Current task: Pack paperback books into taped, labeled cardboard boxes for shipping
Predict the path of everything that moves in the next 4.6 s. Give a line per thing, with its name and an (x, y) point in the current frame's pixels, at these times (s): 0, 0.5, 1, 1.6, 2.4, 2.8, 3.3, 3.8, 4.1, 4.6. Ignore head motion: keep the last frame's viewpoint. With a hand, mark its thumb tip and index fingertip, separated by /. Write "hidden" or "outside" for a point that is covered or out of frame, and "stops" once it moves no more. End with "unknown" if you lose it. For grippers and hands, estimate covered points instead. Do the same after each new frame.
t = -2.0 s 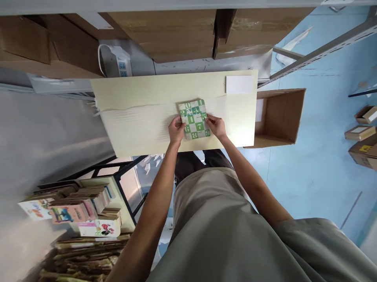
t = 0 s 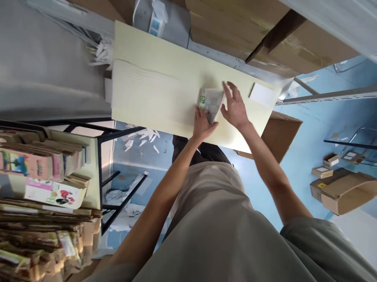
green and white paperback book: (209, 106) (196, 103) (185, 105) (185, 100) (184, 104) stops
translucent white foam wrap: (168, 94) (161, 89) (164, 94) (169, 96) (176, 99) stops
yellow and black utility knife: hidden hidden hidden outside outside (242, 32) (197, 111) (177, 96) stops
left hand: (218, 122)/(209, 112) (194, 119)/(193, 119) (184, 119)/(184, 127) (178, 107)/(176, 98) unknown
right hand: (215, 102)/(216, 92) (192, 82)/(200, 78) (175, 93)/(181, 85) (186, 119)/(181, 108) outside (253, 46)/(263, 15) (192, 114)/(199, 103) (171, 100)/(177, 89) (172, 98)/(177, 87) (171, 97)/(176, 84)

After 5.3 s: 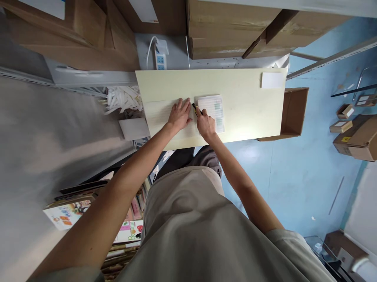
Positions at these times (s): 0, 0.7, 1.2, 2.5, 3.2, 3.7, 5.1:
green and white paperback book: (212, 113) (212, 113) (212, 113) (212, 113) (217, 115) (219, 109) (242, 111)
translucent white foam wrap: (209, 110) (209, 110) (209, 110) (209, 110) (218, 115) (220, 109) (244, 111)
yellow and black utility knife: (196, 109) (200, 135) (216, 136) outside stops
left hand: (193, 119)/(194, 103) (194, 121)/(192, 103) (196, 125)/(194, 107) (203, 111)/(198, 107) (210, 123)/(205, 115) (216, 115)/(210, 111) (245, 118)/(237, 105)
right hand: (200, 119)/(196, 107) (205, 143)/(200, 134) (218, 143)/(217, 130) (234, 84)/(230, 82) (222, 114)/(227, 116) unknown

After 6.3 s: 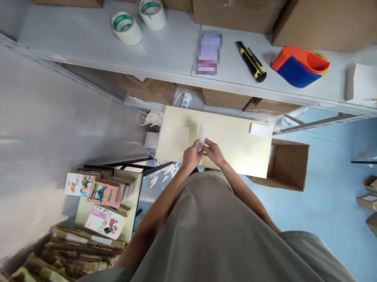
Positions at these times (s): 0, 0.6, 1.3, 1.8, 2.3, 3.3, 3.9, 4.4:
green and white paperback book: (202, 137) (173, 131) (174, 122) (177, 124) stops
translucent white foam wrap: (202, 137) (173, 131) (174, 122) (177, 124) stops
small cardboard box with white label: hidden hidden hidden outside outside outside outside (160, 212)
left hand: (204, 150)/(201, 142) (167, 133)/(169, 131) (165, 131)/(167, 126) (128, 194)/(134, 189) outside outside outside (102, 253)/(113, 232)
right hand: (199, 144)/(199, 144) (177, 130)/(182, 129) (168, 128)/(176, 127) (137, 176)/(144, 170) (98, 251)/(110, 233) outside outside (179, 233)/(187, 209)

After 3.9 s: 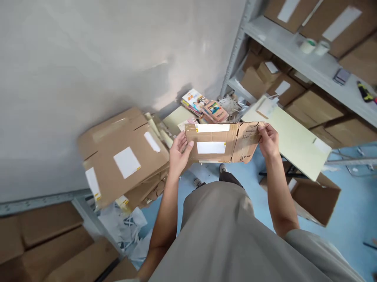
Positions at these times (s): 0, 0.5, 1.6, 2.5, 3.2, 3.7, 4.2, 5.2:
small cardboard box with white label: (223, 143) (267, 132) (299, 125) (301, 122) (301, 123) (302, 123) (305, 121) (309, 116)
left hand: (191, 142)/(183, 132) (257, 116)/(249, 118) (295, 114)/(291, 110) (297, 112)/(286, 114) (290, 119)/(285, 119) (289, 117)/(290, 115) (293, 116)/(291, 115) (313, 109)/(311, 110)
right hand: (260, 125)/(258, 126) (304, 134)/(298, 134) unknown

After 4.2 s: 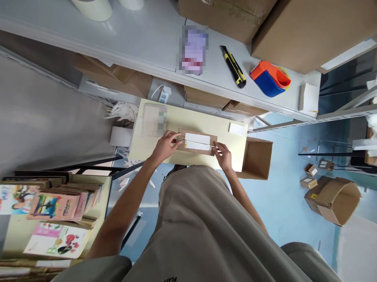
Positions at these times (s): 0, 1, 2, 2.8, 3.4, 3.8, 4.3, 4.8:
small cardboard box with white label: (197, 142) (194, 141) (194, 141) (194, 141) (184, 141) (187, 142) (189, 142) (192, 143)
orange and blue tape dispenser: (270, 78) (270, 78) (227, 129) (192, 152) (197, 153) (196, 151) (198, 150) (194, 144)
left hand: (180, 142)/(182, 136) (195, 128)/(195, 125) (226, 142)/(219, 139) (179, 138)/(180, 140) (160, 137)/(164, 142) (162, 137)/(167, 141) (164, 138)/(168, 142) (175, 136)/(176, 142)
right hand: (213, 147)/(211, 143) (226, 133)/(223, 133) (228, 137)/(226, 135) (185, 158)/(196, 154) (177, 153)/(199, 158) (174, 152)/(199, 158) (175, 151)/(202, 156) (178, 145)/(198, 149)

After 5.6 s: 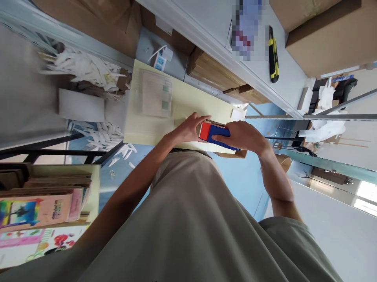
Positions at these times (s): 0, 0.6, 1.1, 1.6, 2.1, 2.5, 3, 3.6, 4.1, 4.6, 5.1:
small cardboard box with white label: (205, 129) (209, 134) (209, 134) (203, 135) (202, 134) (200, 134) (203, 132) (228, 135) (228, 135) (218, 132) (217, 131)
orange and blue tape dispenser: (218, 135) (227, 140) (217, 139) (219, 139) (244, 139) (237, 138) (232, 137) (288, 100) (286, 79) (288, 81) (288, 81)
left hand: (204, 143)/(209, 121) (200, 138)/(202, 131) (200, 133)/(194, 129) (193, 131)/(192, 131) (193, 130)/(190, 130) (192, 130)/(189, 130) (195, 128)/(189, 126) (285, 121)/(296, 105) (255, 117)/(257, 101) (210, 134)/(192, 125) (198, 124)/(193, 127)
right hand: (211, 138)/(227, 140) (220, 141)/(232, 144) (217, 139)/(223, 139) (222, 141)/(225, 140) (244, 140)/(250, 143) (238, 139)/(240, 140) (230, 140)/(229, 140) (287, 112)/(286, 106) (285, 90)/(291, 75) (229, 133)/(222, 127) (228, 132)/(221, 127)

